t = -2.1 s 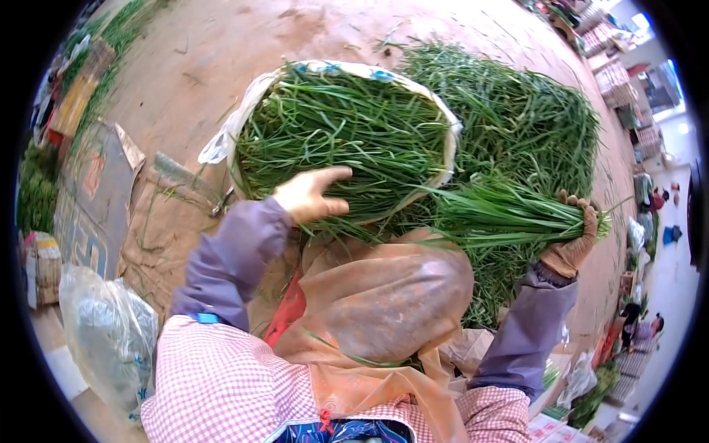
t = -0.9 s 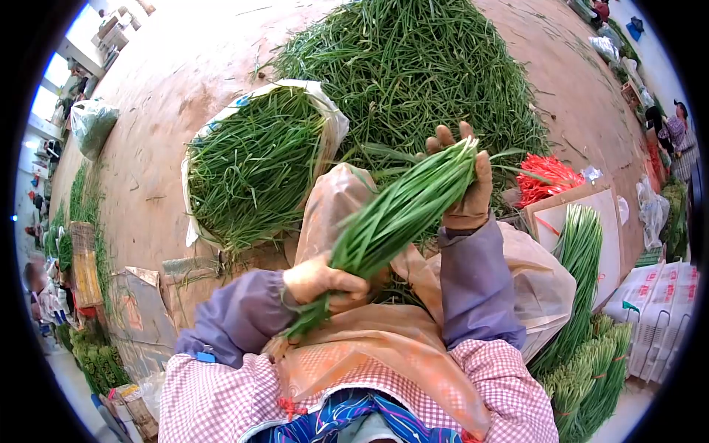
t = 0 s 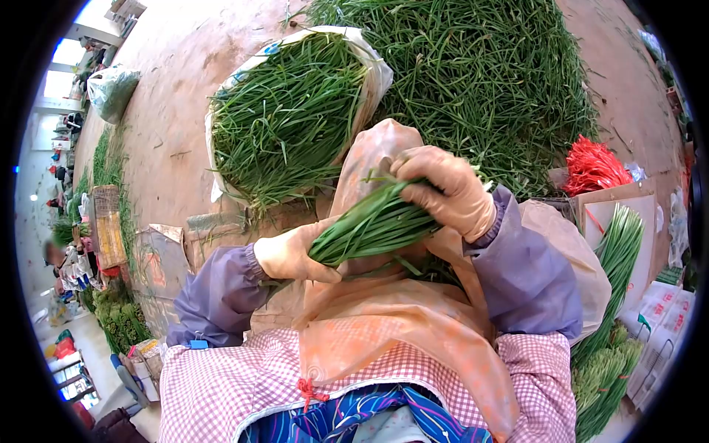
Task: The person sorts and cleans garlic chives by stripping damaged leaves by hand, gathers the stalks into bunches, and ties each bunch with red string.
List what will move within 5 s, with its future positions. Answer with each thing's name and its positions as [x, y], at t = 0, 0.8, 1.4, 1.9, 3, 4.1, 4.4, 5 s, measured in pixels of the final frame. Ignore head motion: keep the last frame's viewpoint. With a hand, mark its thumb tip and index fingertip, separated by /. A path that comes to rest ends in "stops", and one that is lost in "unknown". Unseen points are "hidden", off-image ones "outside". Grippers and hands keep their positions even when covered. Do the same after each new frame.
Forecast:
small handful of garlic chives: [382, 221] [404, 207] [395, 206] [392, 213] [397, 227] [400, 212] [398, 211] [402, 218]
left hand: [339, 279]/[360, 225] [342, 274]/[353, 231] [337, 275]/[349, 249] [341, 276]/[347, 235] [335, 275]/[358, 227] [341, 269]/[345, 240] [342, 270]/[344, 237] [339, 273]/[350, 230]
right hand: [402, 193]/[402, 177] [469, 194]/[467, 175] [488, 174]/[485, 172] [450, 196]/[470, 156] [447, 210]/[450, 188] [498, 186]/[491, 178] [526, 150]/[519, 154] [519, 148]/[510, 154]

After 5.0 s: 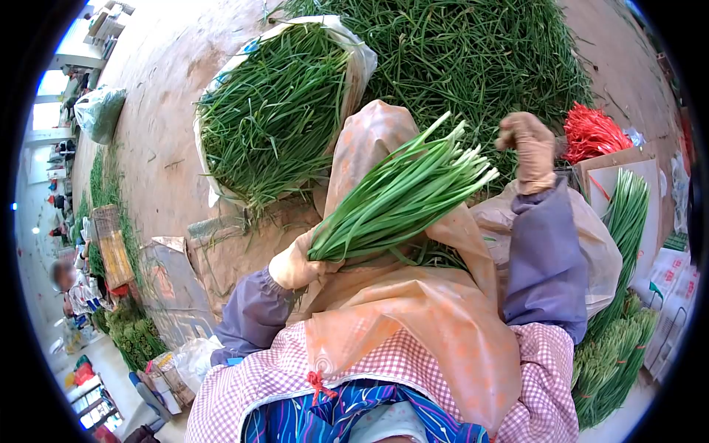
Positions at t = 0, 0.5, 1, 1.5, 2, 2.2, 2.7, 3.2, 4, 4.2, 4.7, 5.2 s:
small handful of garlic chives: [399, 199] [408, 190] [396, 211] [412, 208] [422, 222] [427, 226] [436, 240] [431, 231] [422, 234] [426, 232] [434, 226] [438, 229]
left hand: [339, 263]/[347, 217] [355, 259]/[359, 199] [345, 266]/[357, 206] [340, 267]/[357, 213] [357, 284]/[381, 238] [361, 294]/[383, 245] [436, 296]/[448, 171] [438, 248]/[448, 198] [422, 236]/[428, 192] [423, 237]/[437, 194] [417, 227]/[432, 187] [432, 235]/[437, 193]
right hand: [514, 116]/[505, 122] [494, 156]/[472, 135] [406, 212]/[401, 200] [557, 150]/[566, 134] [509, 158]/[474, 136] [504, 163]/[486, 151] [486, 178]/[476, 156] [484, 220]/[496, 191] [439, 192]/[440, 174] [448, 196]/[446, 198] [540, 188]/[538, 183] [460, 179]/[462, 162]

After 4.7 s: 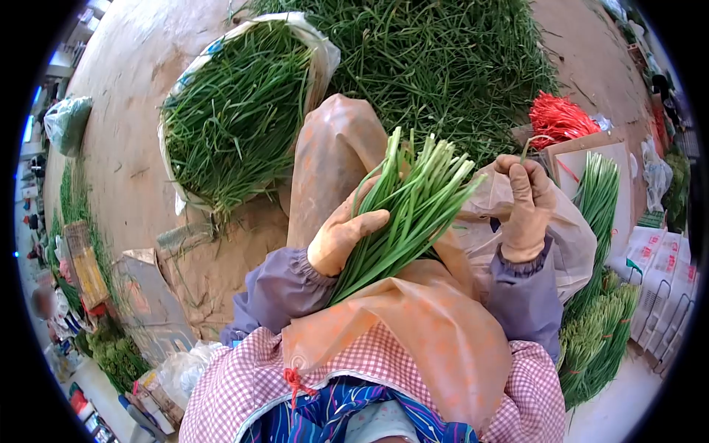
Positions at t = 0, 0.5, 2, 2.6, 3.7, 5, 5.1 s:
small handful of garlic chives: [404, 216] [409, 218] [562, 159] [627, 227] hidden hidden hidden
left hand: [388, 217]/[400, 177] [403, 225]/[405, 183] [588, 138]/[569, 99] [586, 197]/[581, 186] [601, 197]/[599, 196] [584, 190]/[585, 189] [578, 189]/[580, 188]
right hand: [509, 172]/[507, 168] [428, 167]/[429, 150] [525, 209]/[584, 134] [618, 236]/[631, 231] [613, 227]/[612, 227] [592, 239]/[592, 235] [602, 243]/[600, 242]

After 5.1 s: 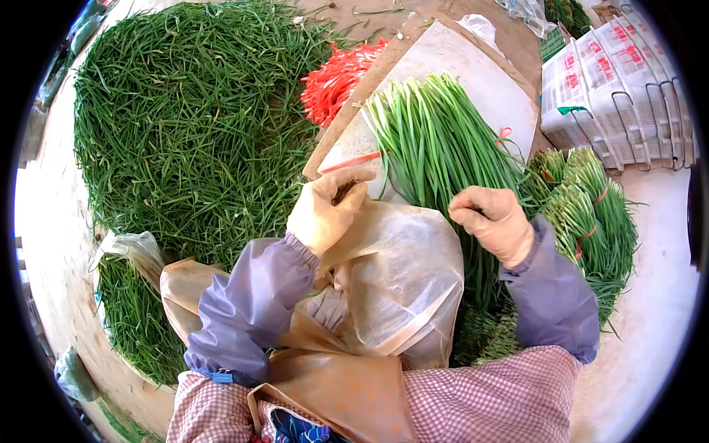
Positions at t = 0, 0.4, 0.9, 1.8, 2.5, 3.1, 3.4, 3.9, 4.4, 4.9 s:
large bunch of garlic chives: [441, 155] [441, 155] [441, 155] [441, 155] [441, 155] [429, 169] [427, 175] [423, 177] [427, 169] [427, 166]
red tying string: [360, 161] [360, 161] [369, 159] [370, 192] [382, 173] [454, 148] [446, 132] [443, 134] [443, 128] [441, 141]
left hand: [361, 189]/[369, 177] [350, 204]/[353, 194] [351, 171]/[350, 161] [317, 163]/[326, 151] [375, 177]/[376, 173] [434, 155]/[429, 151] [435, 142]/[431, 138] [435, 138]/[430, 137] stops
right hand: [452, 218]/[452, 214] [574, 171]/[466, 33] [500, 145]/[503, 151] [476, 124]/[478, 122] [481, 131]/[479, 126] [446, 132]/[442, 127] [445, 130]/[440, 129] [442, 138]/[437, 137] [445, 130]/[440, 129] [444, 132]/[437, 130]

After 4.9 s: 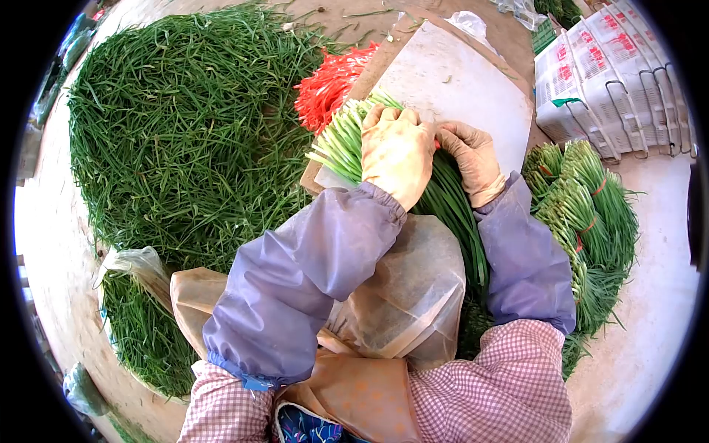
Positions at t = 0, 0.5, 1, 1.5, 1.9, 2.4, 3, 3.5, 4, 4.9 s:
large bunch of garlic chives: [423, 168] [418, 171] [426, 167] [430, 122] [437, 125] [429, 121] [441, 129] [450, 142] [521, 74] [449, 139]
red tying string: [436, 144] [437, 141] [420, 155] [413, 161] [419, 154] [432, 148] [431, 161] [420, 169] [500, 141] [434, 148]
left hand: [430, 141]/[424, 137] [430, 140]/[424, 137] [380, 168]/[427, 121] [401, 114]/[403, 87] [402, 123]/[410, 92] [424, 157]/[427, 153] [430, 148]/[432, 93] [434, 152]/[430, 94] [498, 192]/outside [299, 110]/[298, 93]
right hand: [438, 136]/[432, 133] [440, 142]/[434, 133] [452, 117]/[451, 119] [432, 197]/[425, 212] [450, 171]/[438, 181] [469, 117]/[461, 143] [462, 151]/[453, 178] [401, 198]/[403, 182] [506, 153]/[493, 125] [412, 202]/[408, 211]

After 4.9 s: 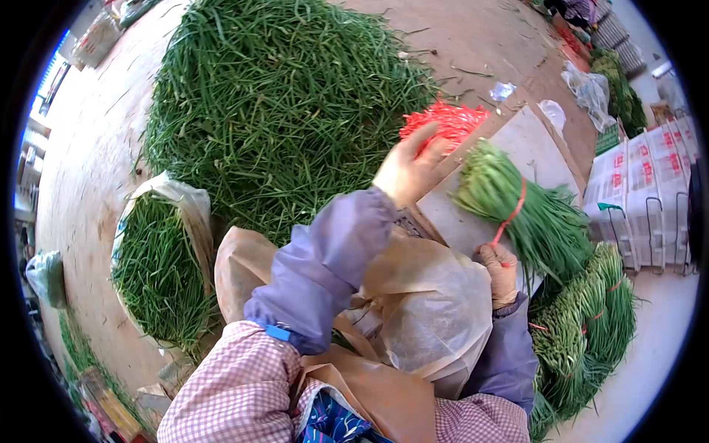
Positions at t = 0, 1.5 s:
large bunch of garlic chives: [526, 210] [542, 244]
red tying string: [513, 214] [517, 273]
left hand: [446, 146]/[440, 130] [486, 246]/[518, 205]
right hand: [482, 249]/[476, 255] [526, 287]/[518, 286]

